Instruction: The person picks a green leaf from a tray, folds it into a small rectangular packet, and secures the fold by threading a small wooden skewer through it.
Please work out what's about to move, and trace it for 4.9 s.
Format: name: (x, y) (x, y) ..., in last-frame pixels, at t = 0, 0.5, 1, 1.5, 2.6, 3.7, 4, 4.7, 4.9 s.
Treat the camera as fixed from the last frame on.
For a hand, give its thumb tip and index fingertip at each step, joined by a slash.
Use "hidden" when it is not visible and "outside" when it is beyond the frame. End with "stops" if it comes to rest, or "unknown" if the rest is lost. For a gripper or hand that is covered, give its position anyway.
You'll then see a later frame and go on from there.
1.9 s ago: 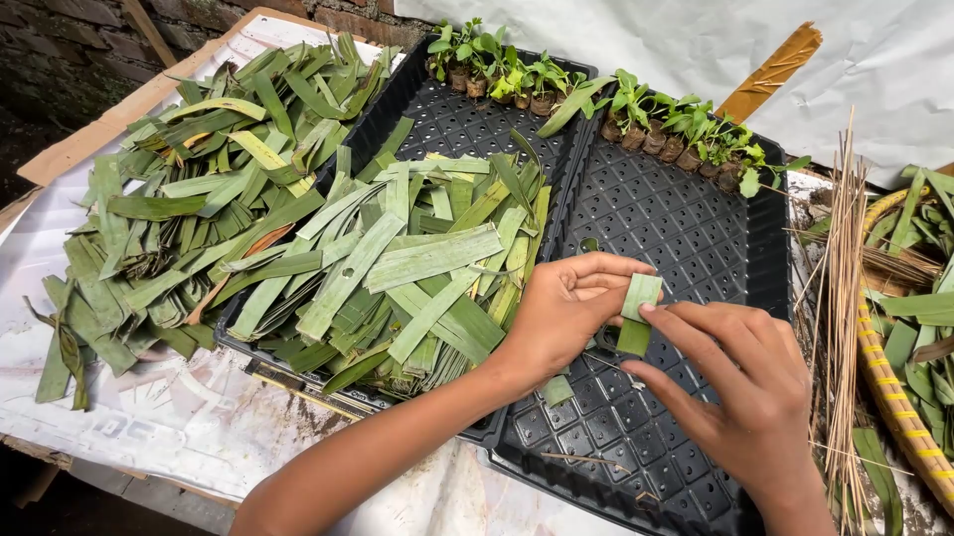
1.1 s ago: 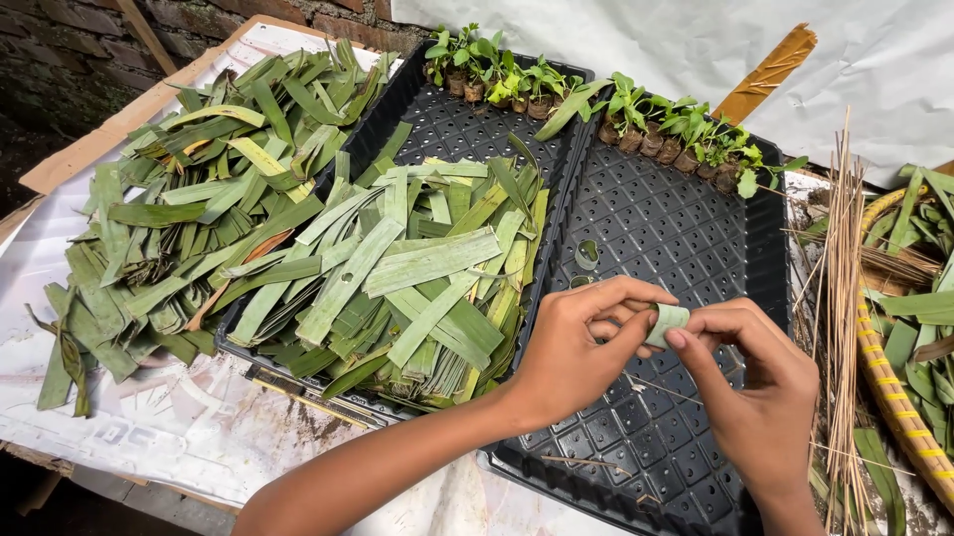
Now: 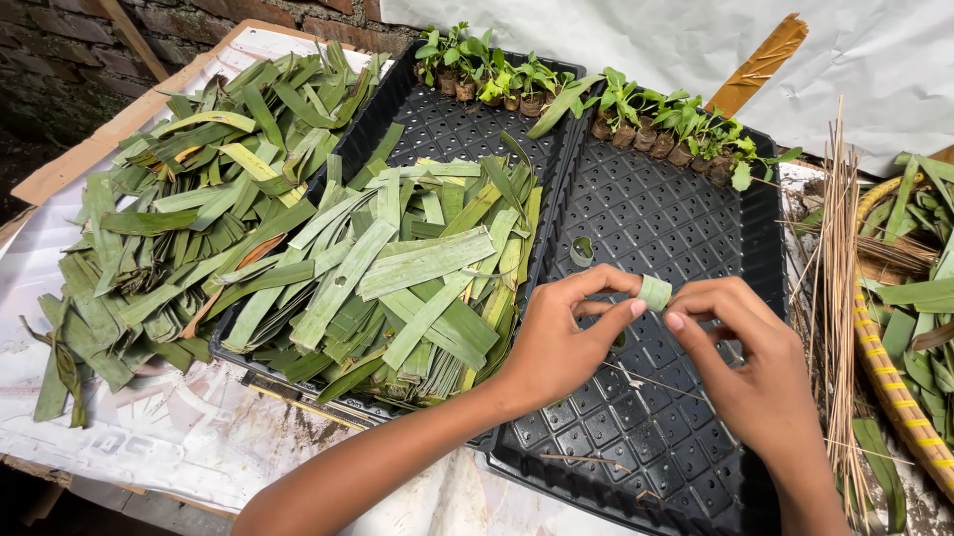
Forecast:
green leaf strip: (654, 292) (649, 297) (642, 282) (636, 276) (644, 308) (660, 312) (660, 321) (650, 326) (654, 317)
thin wooden skewer: (693, 396) (653, 374) (714, 331) (722, 333) (746, 377) (744, 366) (740, 376) (727, 384) (730, 368)
left hand: (641, 303)/(654, 295) (639, 304)/(640, 302) (625, 290)/(634, 290) (624, 285)/(627, 287) (640, 312)/(641, 309) (649, 305)/(654, 315) (650, 314)/(658, 322) (642, 317)/(647, 328) (636, 319)/(648, 318)
right hand: (671, 319)/(665, 326) (671, 372)/(676, 391) (731, 350)/(714, 348) (738, 359)/(724, 353) (674, 344)/(662, 342) (685, 336)/(672, 346) (682, 343)/(672, 355) (667, 342)/(670, 369) (674, 338)/(671, 350)

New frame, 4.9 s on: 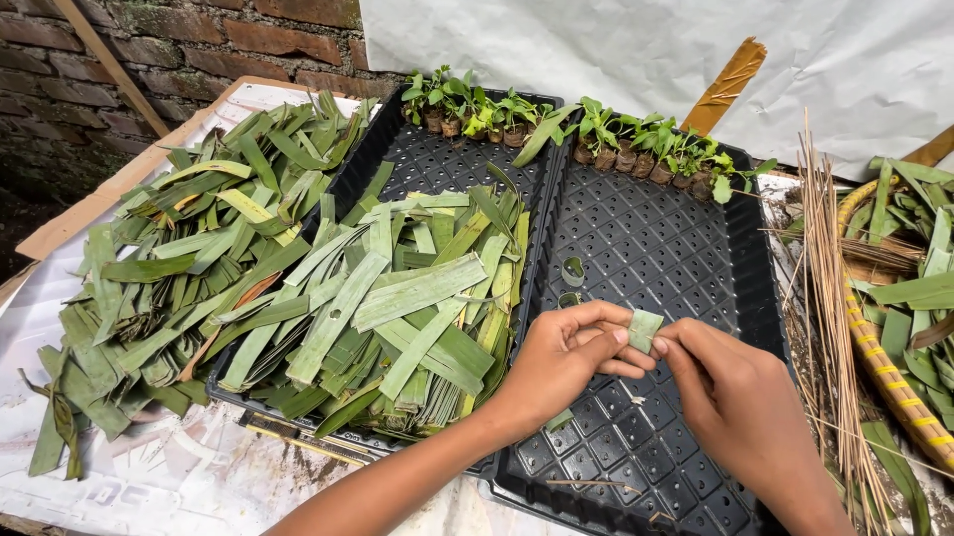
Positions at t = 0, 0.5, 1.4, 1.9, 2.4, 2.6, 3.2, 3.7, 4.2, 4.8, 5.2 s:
green leaf strip: (644, 329) (639, 331) (621, 310) (618, 316) (628, 333) (613, 312) hidden hidden (566, 362) stops
thin wooden skewer: (723, 375) (727, 376) (714, 352) (707, 356) (718, 346) (716, 356) (707, 376) (695, 392) (688, 397) (677, 404) (677, 404)
dark green leaf strip: (435, 339) (435, 339) (435, 339) (435, 339) (435, 339) (435, 339) (435, 339) (435, 339) (435, 339) (463, 352) (469, 355)
left hand: (627, 333)/(639, 331) (640, 342)/(641, 343) (616, 327)/(618, 331) (621, 324)/(614, 325) (635, 341)/(630, 343) (618, 322)/(610, 325) (598, 340)/(602, 306) (605, 343)/(621, 342) (526, 350)/(543, 339) (412, 368)/(435, 345) (416, 368)/(438, 341)
right hand: (666, 349)/(665, 361) (660, 352)/(662, 369) (661, 355)/(664, 333) (654, 355)/(650, 359) (680, 338)/(678, 347) (659, 348)/(664, 352) (656, 363)/(672, 373) (648, 388)/(658, 376) (580, 369)/(583, 348) (474, 376)/(480, 359) (480, 360)/(489, 354)

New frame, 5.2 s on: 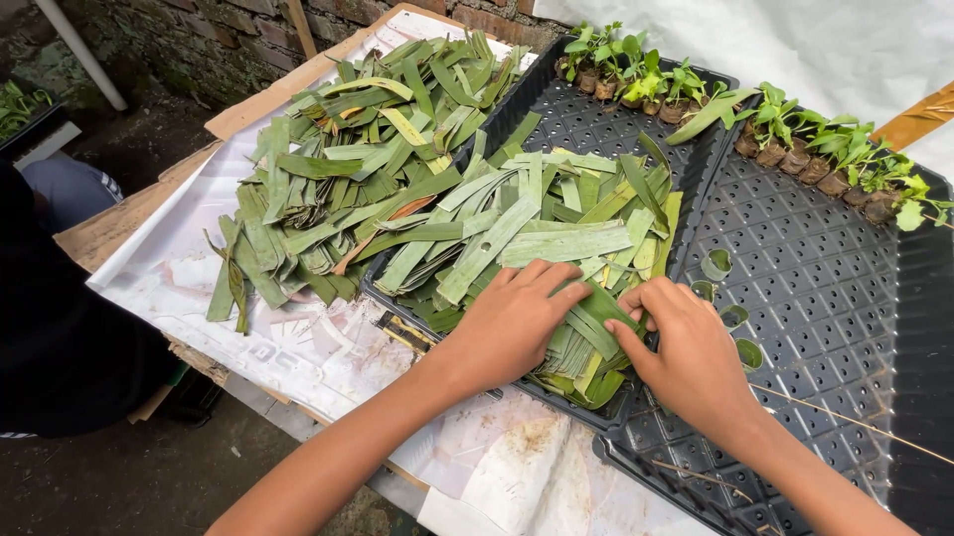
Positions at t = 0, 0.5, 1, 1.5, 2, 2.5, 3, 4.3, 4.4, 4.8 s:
dark green leaf strip: (595, 319) (773, 345) (805, 354) (679, 319) (580, 334) stops
green leaf strip: (563, 241) (563, 241) (563, 241) (563, 241) (542, 249) (550, 249) (567, 247) (578, 241) (586, 241) (637, 276)
left hand: (553, 317)/(581, 296) (718, 361)/(733, 363) (786, 374)/(769, 378) (635, 314)/(622, 335) (503, 272)/(504, 252) (506, 265)/(506, 260) (514, 277)/(511, 259) (520, 260)/(525, 244) (521, 258)/(528, 247) (611, 292)/(621, 284)
right hand: (614, 325)/(626, 322) (831, 343)/(859, 330) (880, 363)/(877, 357) (756, 336)/(742, 320) (575, 264)/(565, 240) (587, 271)/(577, 250) (598, 285)/(589, 266) (629, 268)/(618, 232) (636, 260)/(633, 215) (703, 269)/(693, 266)

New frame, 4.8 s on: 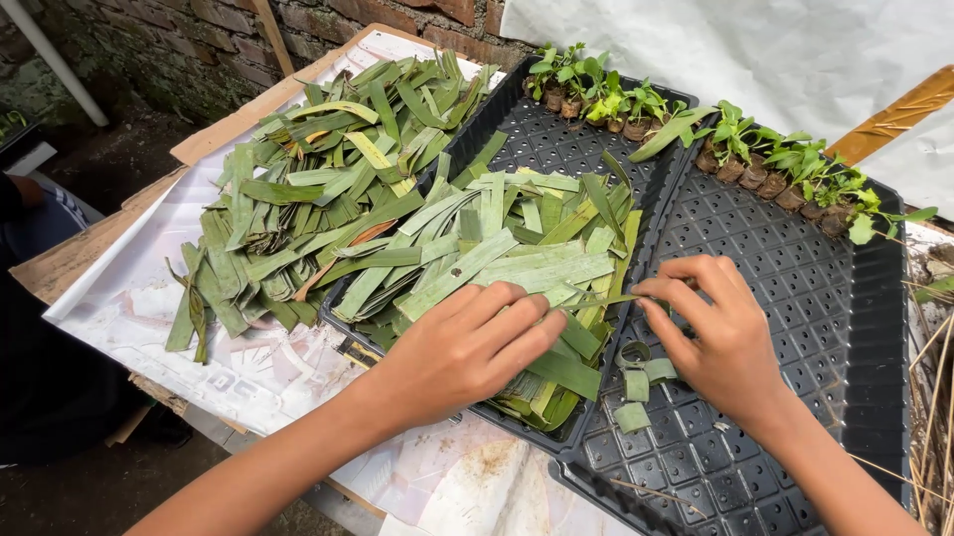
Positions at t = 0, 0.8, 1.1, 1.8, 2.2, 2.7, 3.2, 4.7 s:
thin wooden skewer: (879, 471) (879, 471) (879, 471) (879, 471) (879, 471) (879, 471) (879, 471) (761, 420)
green leaf strip: (584, 302) (777, 395) (759, 387) (756, 388) (739, 396) (740, 366) (759, 373) (750, 347)
left hand: (543, 327)/(554, 319) (774, 417)/(775, 394) (762, 398)/(756, 379) (760, 370)/(767, 367) (750, 370)/(761, 372) (734, 342)/(755, 338) (752, 363)/(773, 355) (754, 362)/(759, 358)
right hand: (649, 295)/(639, 292) (887, 357)/(881, 328) (856, 377)/(857, 375) (798, 394)/(797, 371) (788, 388)/(796, 370) (744, 416)/(763, 365) (775, 384)/(788, 391) (745, 425)/(763, 407)

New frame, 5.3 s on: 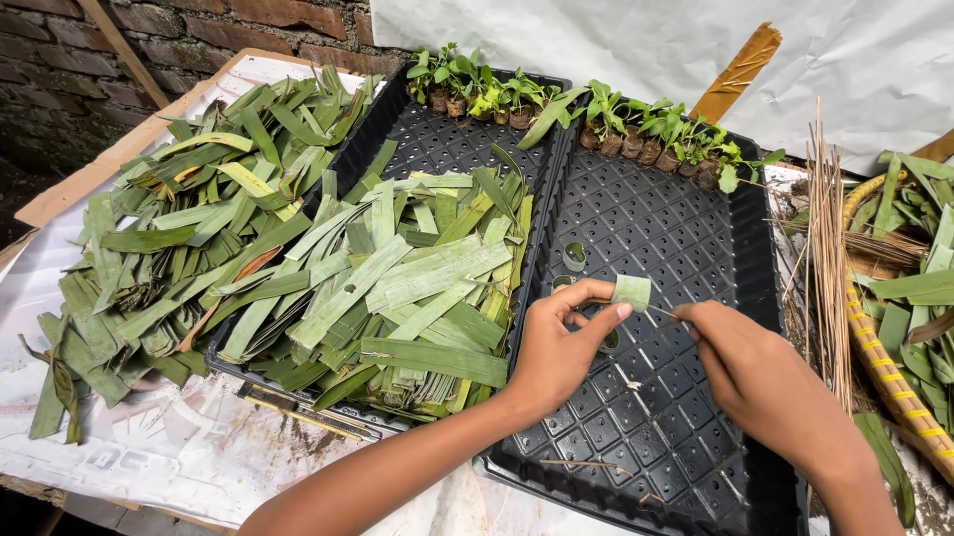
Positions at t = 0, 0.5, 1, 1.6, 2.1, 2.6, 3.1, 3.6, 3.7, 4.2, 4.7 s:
thin wooden skewer: (708, 328) (713, 362) (715, 375) (717, 373) (719, 355) (728, 365) (733, 380) (735, 371) (741, 365) (715, 357) (696, 372)
green leaf strip: (632, 292) (639, 300) (651, 310) (651, 313) (646, 302) (635, 323) (634, 327) (629, 316) (635, 317) (618, 298) (626, 297)
left hand: (626, 307)/(631, 300) (632, 314)/(636, 310) (640, 331)/(642, 316) (640, 338)/(644, 331) (635, 314)/(641, 303) (635, 314)/(645, 322) (634, 320)/(640, 329) (638, 324)/(646, 323) (643, 323)/(648, 324) (628, 308)/(625, 310) (630, 313)/(630, 319)
right hand: (704, 346)/(675, 320) (671, 334)/(659, 334) (671, 342)/(661, 357) (668, 345)/(660, 363) (673, 335)/(658, 333) (671, 339)/(663, 355) (670, 341)/(665, 356) (666, 339)/(659, 350) (668, 338)/(667, 340) (654, 361)/(663, 356) (638, 383)/(664, 388)

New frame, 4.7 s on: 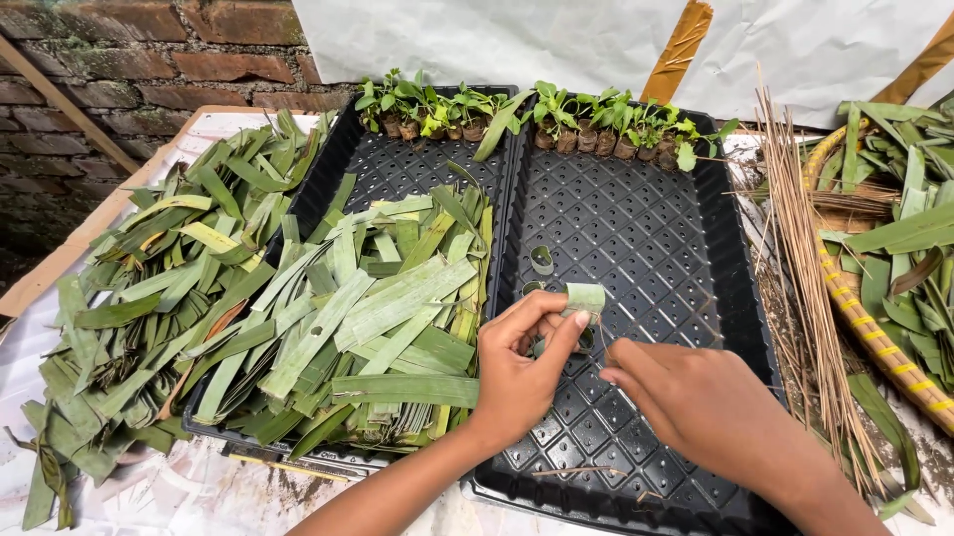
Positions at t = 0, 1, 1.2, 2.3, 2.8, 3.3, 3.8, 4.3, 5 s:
thin wooden skewer: (663, 363) (659, 346) (655, 388) (652, 322) hidden hidden hidden hidden hidden
dark green leaf strip: (405, 390) (405, 390) (405, 390) (405, 390) (418, 393) (433, 390) (445, 352) (424, 359) (403, 387)
green leaf strip: (584, 298) (583, 302) (595, 309) (603, 321) stops
left hand: (581, 316)/(582, 322) (578, 324)/(587, 320) (591, 332)/(595, 329) (475, 358)/(493, 334) (395, 379)/(409, 372) (439, 406)/(446, 366) (420, 372)/(416, 346) (363, 400)/(374, 395) (343, 347)/(347, 328)
right hand: (609, 383)/(636, 383) (631, 361)/(629, 365) (654, 367)/(638, 370) (652, 333)/(665, 342) (623, 380)/(644, 399) (585, 401)/(598, 396) (456, 352)/(448, 356) (454, 315)/(446, 315) (416, 293)/(418, 295)

